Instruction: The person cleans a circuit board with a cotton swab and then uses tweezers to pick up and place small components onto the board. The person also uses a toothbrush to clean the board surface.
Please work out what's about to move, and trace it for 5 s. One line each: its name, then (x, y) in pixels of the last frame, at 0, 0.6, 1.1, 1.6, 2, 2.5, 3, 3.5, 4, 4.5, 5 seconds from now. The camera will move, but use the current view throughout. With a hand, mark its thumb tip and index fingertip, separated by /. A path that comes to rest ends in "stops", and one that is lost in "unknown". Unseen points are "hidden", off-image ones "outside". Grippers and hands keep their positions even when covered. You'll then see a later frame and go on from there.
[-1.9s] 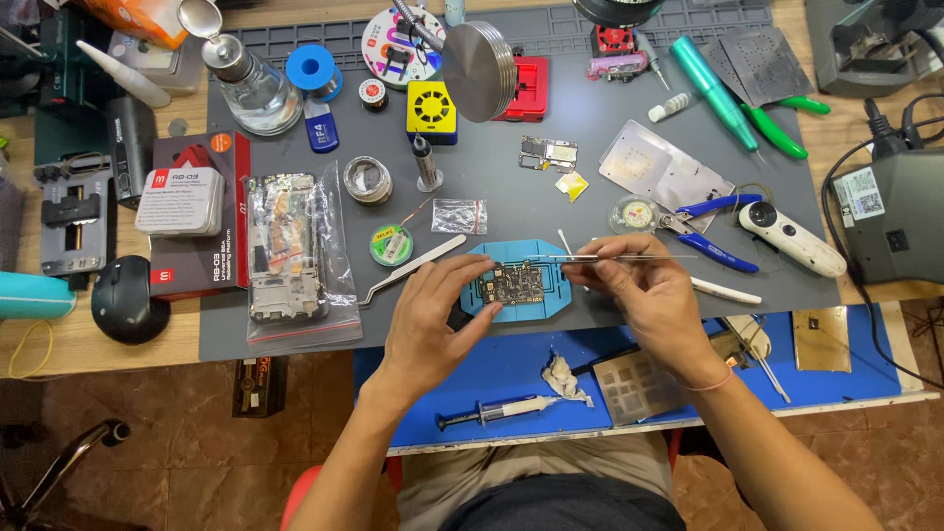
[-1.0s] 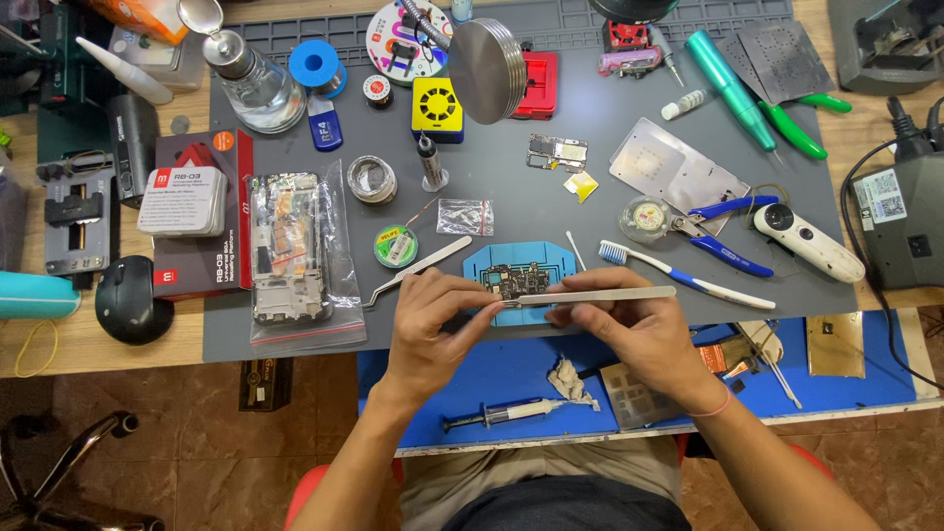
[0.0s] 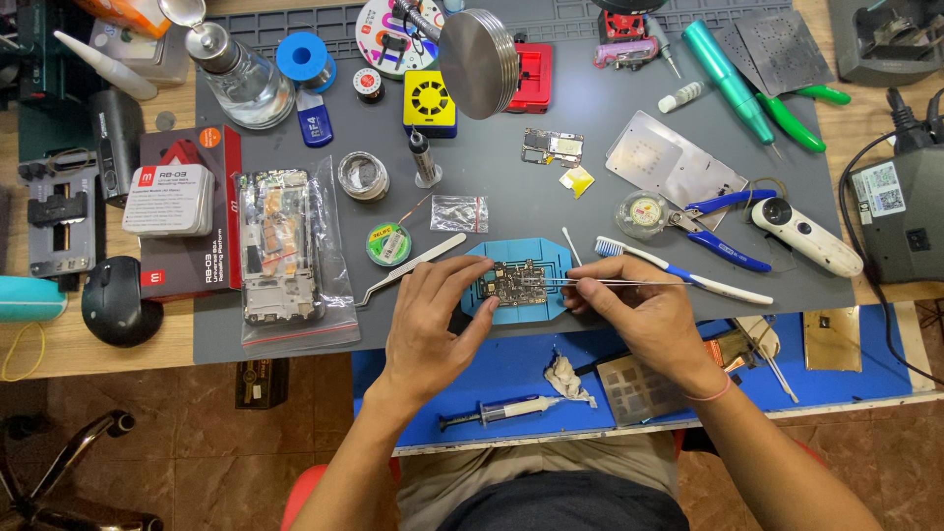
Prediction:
left hand: (495, 299)/(493, 263) (494, 298)/(494, 264) (494, 299)/(494, 266) (495, 299)/(495, 266) (495, 298)/(495, 267) (493, 298)/(495, 267) (494, 299)/(496, 270) (494, 299)/(496, 273) (493, 299)/(497, 273) (492, 297)/(499, 273) (489, 303)/(514, 285)
right hand: (580, 281)/(570, 269) (584, 280)/(571, 268) (596, 267)/(583, 260) (586, 271)/(578, 264) stops

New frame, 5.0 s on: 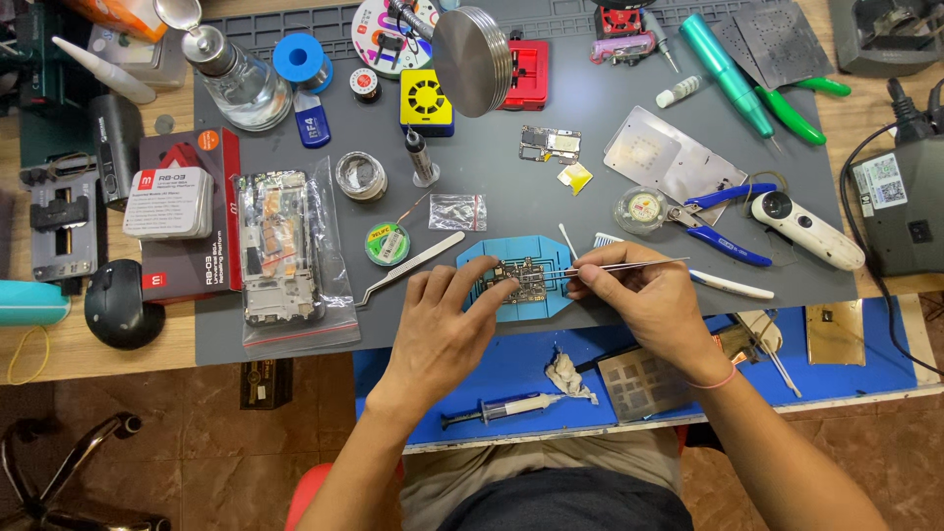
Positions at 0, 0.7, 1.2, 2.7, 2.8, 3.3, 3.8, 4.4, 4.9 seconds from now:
straight metal tweezers: (615, 267) (619, 264) (620, 261) (612, 281) stops
left hand: (488, 301)/(513, 283) (487, 300)/(511, 282) (496, 304)/(496, 257) (500, 305)/(487, 244) stops
right hand: (579, 270)/(575, 264) (589, 264)/(581, 257) (606, 256)/(595, 249) (577, 286)/(571, 272) (578, 287)/(572, 273) (570, 288)/(565, 278) stops

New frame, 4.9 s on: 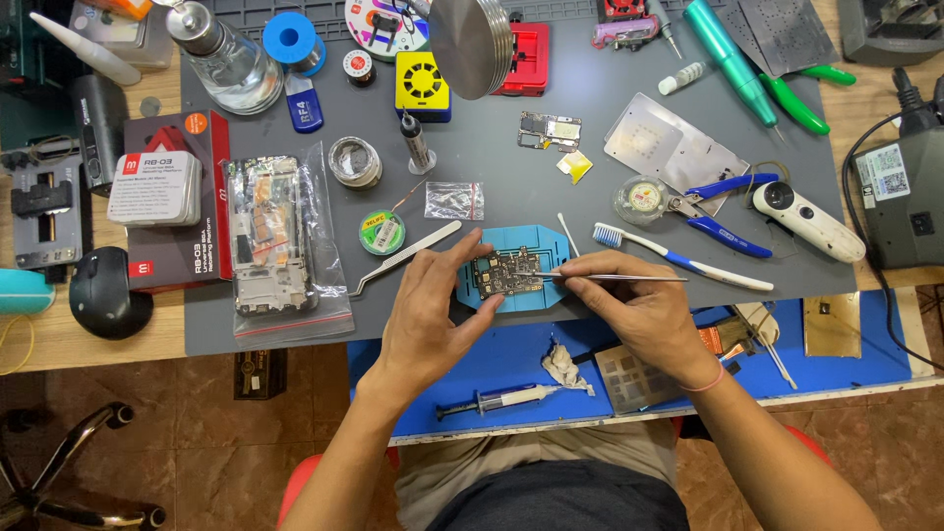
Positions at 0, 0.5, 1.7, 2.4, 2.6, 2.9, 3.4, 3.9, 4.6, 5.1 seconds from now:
straight metal tweezers: (608, 277) (609, 275) (629, 269) (613, 276) (610, 277) (611, 279) (612, 276) (604, 265) (618, 253) (524, 308)
left hand: (497, 298)/(479, 231) (497, 299)/(479, 230) (495, 297)/(487, 237) (496, 297)/(488, 237) (497, 297)/(488, 237) (496, 297)/(488, 237) (497, 299)/(487, 236) (494, 297)/(481, 232) (495, 296)/(485, 238) (525, 331)/(535, 292)
right hand: (567, 280)/(560, 274) (572, 277)/(565, 268) (590, 270)/(589, 259) (574, 279)/(569, 268) (574, 278)/(569, 269) (572, 279)/(568, 270) (577, 275)/(572, 262) (582, 271)/(575, 255) (588, 263)/(587, 243) (553, 353)/(523, 316)

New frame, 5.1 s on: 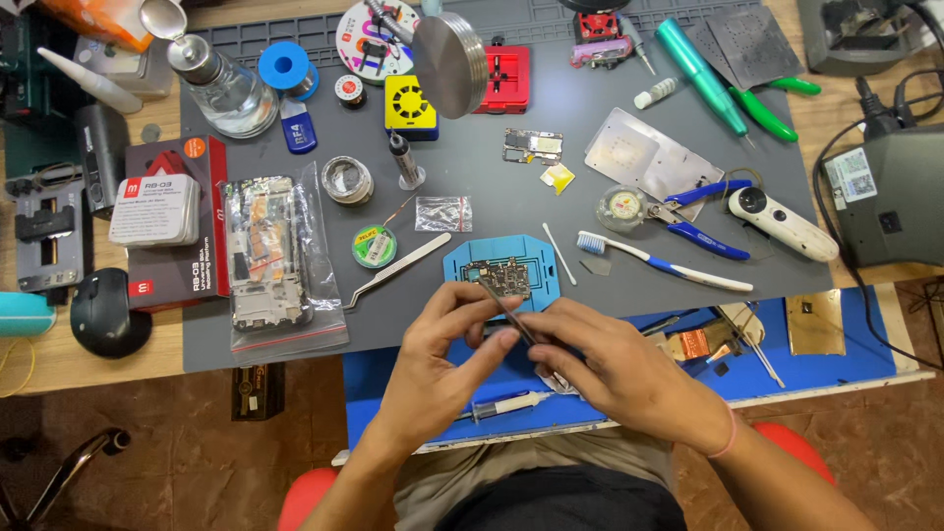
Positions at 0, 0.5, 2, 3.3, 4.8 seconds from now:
straight metal tweezers: (509, 313) (414, 276) (343, 268) (381, 260) (408, 259)
curved-tip metal tweezers: (400, 265) (400, 265) (400, 265) (619, 234) (599, 258)
left hand: (510, 335)/(519, 297) (390, 277)/(398, 262) (354, 272)/(348, 253) (408, 268)/(395, 246) (433, 264)/(419, 250)
right hand: (537, 355)/(508, 321) (569, 278)/(561, 266) (561, 280)/(567, 316) (630, 224)/(598, 214) (572, 262)/(573, 254)

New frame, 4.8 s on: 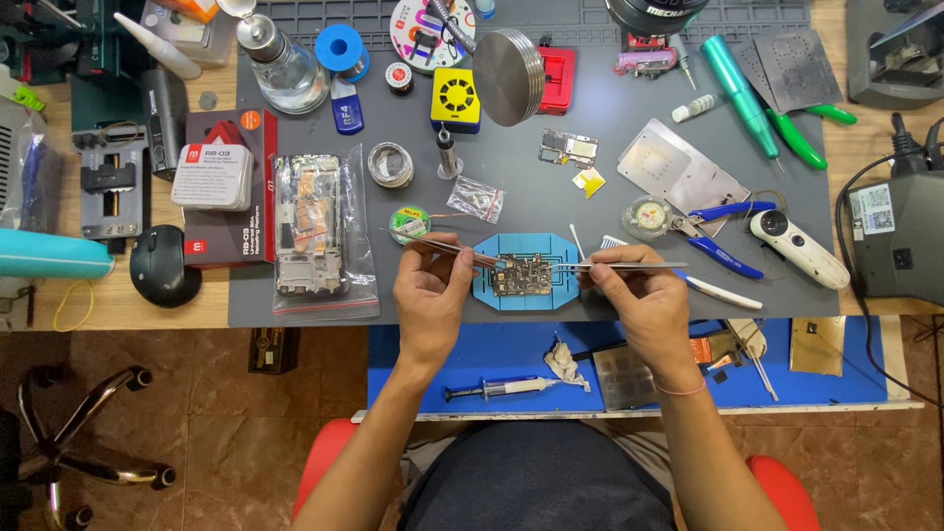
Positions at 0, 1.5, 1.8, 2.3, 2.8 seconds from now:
right hand: (597, 266)/(598, 258) (572, 269)/(578, 261) stops

